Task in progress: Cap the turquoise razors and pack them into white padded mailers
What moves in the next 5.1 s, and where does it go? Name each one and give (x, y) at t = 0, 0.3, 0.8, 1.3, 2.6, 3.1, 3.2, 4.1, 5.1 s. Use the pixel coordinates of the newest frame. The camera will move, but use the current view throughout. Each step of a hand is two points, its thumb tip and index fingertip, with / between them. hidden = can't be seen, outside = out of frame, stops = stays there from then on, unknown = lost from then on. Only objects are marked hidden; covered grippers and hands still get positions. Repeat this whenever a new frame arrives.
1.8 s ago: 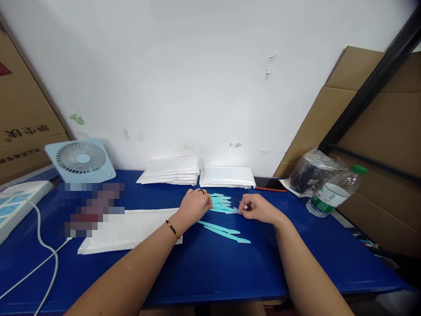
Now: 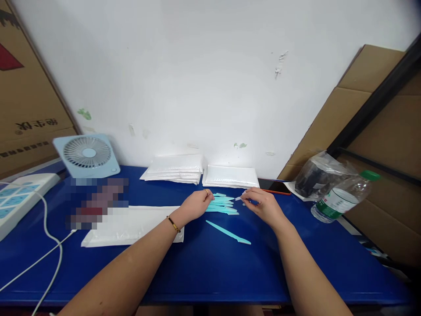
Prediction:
bunch of turquoise razors: (220, 204) (220, 204) (220, 204) (220, 204) (218, 204) (223, 211) (223, 211) (250, 269) (250, 306)
turquoise razor: (228, 233) (228, 233) (228, 233) (228, 220) hidden hidden hidden hidden hidden
left hand: (212, 195)/(213, 201) (213, 196)/(214, 202) (216, 204)/(218, 197) (220, 217)/(219, 218) (220, 214)/(214, 192) (216, 216)/(218, 211) (217, 216)/(219, 211) (237, 245)/(232, 239) (204, 283)/(201, 223)
right hand: (246, 199)/(241, 201) (241, 201)/(236, 201) (243, 199)/(238, 198) (249, 204)/(249, 205) (234, 209)/(230, 204) (230, 218)/(225, 210) (231, 218)/(226, 211) (246, 277)/(247, 256) (238, 311)/outside

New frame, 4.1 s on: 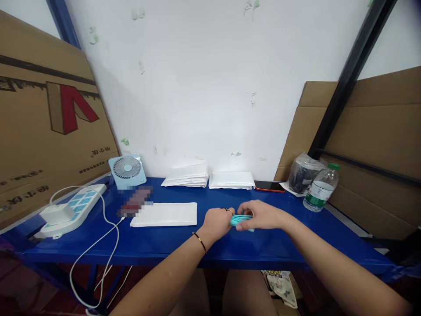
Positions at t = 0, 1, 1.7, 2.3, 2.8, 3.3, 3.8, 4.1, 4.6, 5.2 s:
white padded mailer: (165, 214) (161, 214) (201, 202) (211, 245) (216, 233) (227, 206) (219, 205) (219, 200) (218, 230) (218, 210)
bunch of turquoise razors: (238, 221) (239, 238) (262, 220) (264, 239) (255, 235) (232, 188) hidden hidden hidden hidden
left hand: (235, 220)/(232, 218) (213, 242)/(209, 205) (170, 202)/(155, 194) (207, 266)/(221, 230) (219, 246)/(220, 225) (229, 215)/(227, 197) (225, 210)/(226, 193) (222, 199)/(225, 188) (210, 250)/(223, 231) (213, 241)/(216, 225)
right hand: (237, 227)/(240, 222) (235, 254)/(247, 257) (255, 231)/(269, 236) (269, 250)/(275, 253) (267, 240)/(265, 236) (236, 192)/(231, 184) (236, 189)/(222, 181) (231, 183)/(228, 180) (234, 252)/(231, 256) (237, 219)/(234, 219)

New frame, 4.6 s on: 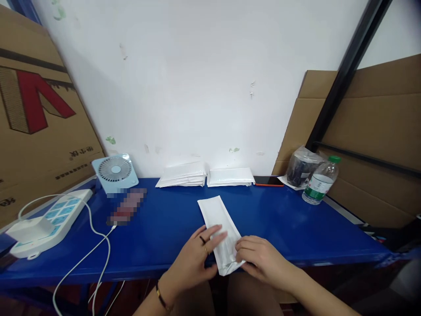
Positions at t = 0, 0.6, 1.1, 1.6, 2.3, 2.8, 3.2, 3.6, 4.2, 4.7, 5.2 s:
white padded mailer: (221, 233) (221, 213) (231, 166) (233, 170) stops
white padded mailer: (183, 171) (183, 171) (183, 171) (180, 170) (199, 213) (216, 186) (212, 179) (174, 173) (192, 205) (184, 237) (184, 236)
bunch of turquoise razors: hidden hidden hidden hidden hidden hidden (239, 215) (237, 203) (235, 212) stops
turquoise razor: hidden hidden hidden hidden hidden hidden hidden hidden hidden (230, 199) (226, 191)
left hand: (215, 257)/(228, 236) (219, 248)/(222, 230) (200, 239)/(201, 226) (197, 231)/(196, 221) (184, 199)/(195, 199) (232, 182)/(216, 170) (230, 176)/(216, 165) (193, 170)/(179, 161) (202, 217)/(207, 190) (206, 232)/(209, 205) (218, 192)/(218, 195)
right hand: (242, 258)/(239, 262) (243, 223)/(239, 222) (247, 157)/(249, 159) (201, 163)/(205, 168) (226, 222)/(217, 223) (244, 203)/(233, 202) (231, 201)/(228, 206) (248, 191)/(252, 201) (241, 198)/(243, 204) (241, 197)/(240, 199) (234, 192)/(233, 191)

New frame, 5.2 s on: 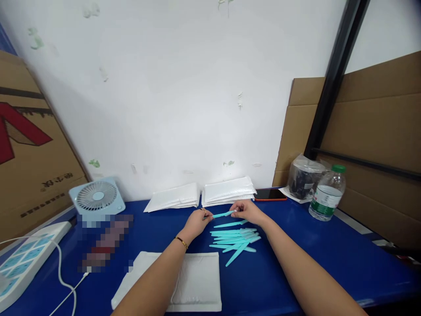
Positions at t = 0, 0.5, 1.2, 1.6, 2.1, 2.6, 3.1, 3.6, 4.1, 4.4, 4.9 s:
turquoise razor: (230, 224) (230, 224) (221, 220) (224, 221) hidden hidden hidden hidden hidden hidden hidden
left hand: (213, 216)/(213, 219) (213, 219)/(215, 215) (213, 220)/(214, 220) (215, 219)/(216, 220) (213, 220)/(214, 219) (220, 225)/(218, 227) (221, 227)/(219, 227) (212, 220)/(212, 220) (221, 231)/(219, 233) (211, 221)/(210, 219) (219, 226)/(218, 227)
right hand: (232, 216)/(231, 213) (241, 213)/(240, 212) (244, 218)/(245, 216) (245, 230)/(245, 228) (245, 218)/(245, 216) (238, 226)/(238, 224) (248, 231)/(247, 226) (248, 223)/(247, 220) (245, 236)/(246, 234) (246, 218)/(247, 220) (237, 228)/(240, 227)

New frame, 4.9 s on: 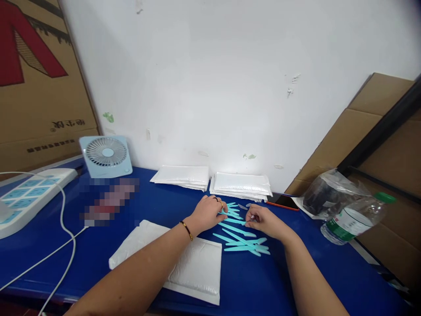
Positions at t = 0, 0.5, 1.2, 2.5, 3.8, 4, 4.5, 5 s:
turquoise razor: hidden hidden hidden hidden (243, 240) (243, 240) (238, 230) (232, 217)
left hand: (228, 217)/(226, 217) (221, 213)/(224, 206) (223, 212)/(222, 213) (236, 225)/(234, 222) (227, 211)/(222, 215) (221, 208)/(221, 210) (232, 225)/(228, 227) (228, 220)/(225, 217)
right hand: (245, 225)/(248, 224) (251, 230)/(252, 227) (248, 219)/(250, 219) (253, 232)/(254, 232) (256, 222)/(256, 222) (258, 228)/(258, 224) (252, 234)/(252, 232) (256, 223)/(257, 222)

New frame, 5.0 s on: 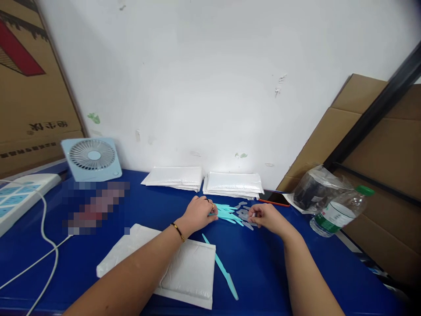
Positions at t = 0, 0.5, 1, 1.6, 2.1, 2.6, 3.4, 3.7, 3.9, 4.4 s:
bunch of turquoise razors: (226, 213) (226, 213) (225, 218) (232, 228) (237, 227) (241, 226) (248, 227) stops
turquoise razor: (222, 267) (233, 253) (229, 231) hidden hidden hidden hidden hidden hidden hidden
left hand: (221, 220)/(218, 217) (231, 249)/(228, 248) (232, 234)/(229, 209) (228, 223)/(224, 207) (223, 217)/(220, 208) (224, 219)/(223, 208) (228, 222)/(225, 212) (228, 223)/(225, 213) stops
right hand: (249, 221)/(250, 220) (244, 234)/(247, 235) (248, 214)/(247, 216) (243, 206)/(238, 205) (241, 207)/(239, 207) (235, 208)/(232, 206) (251, 211)/(247, 209) (246, 215)/(244, 213) (246, 213)/(243, 212) (239, 215)/(237, 213)

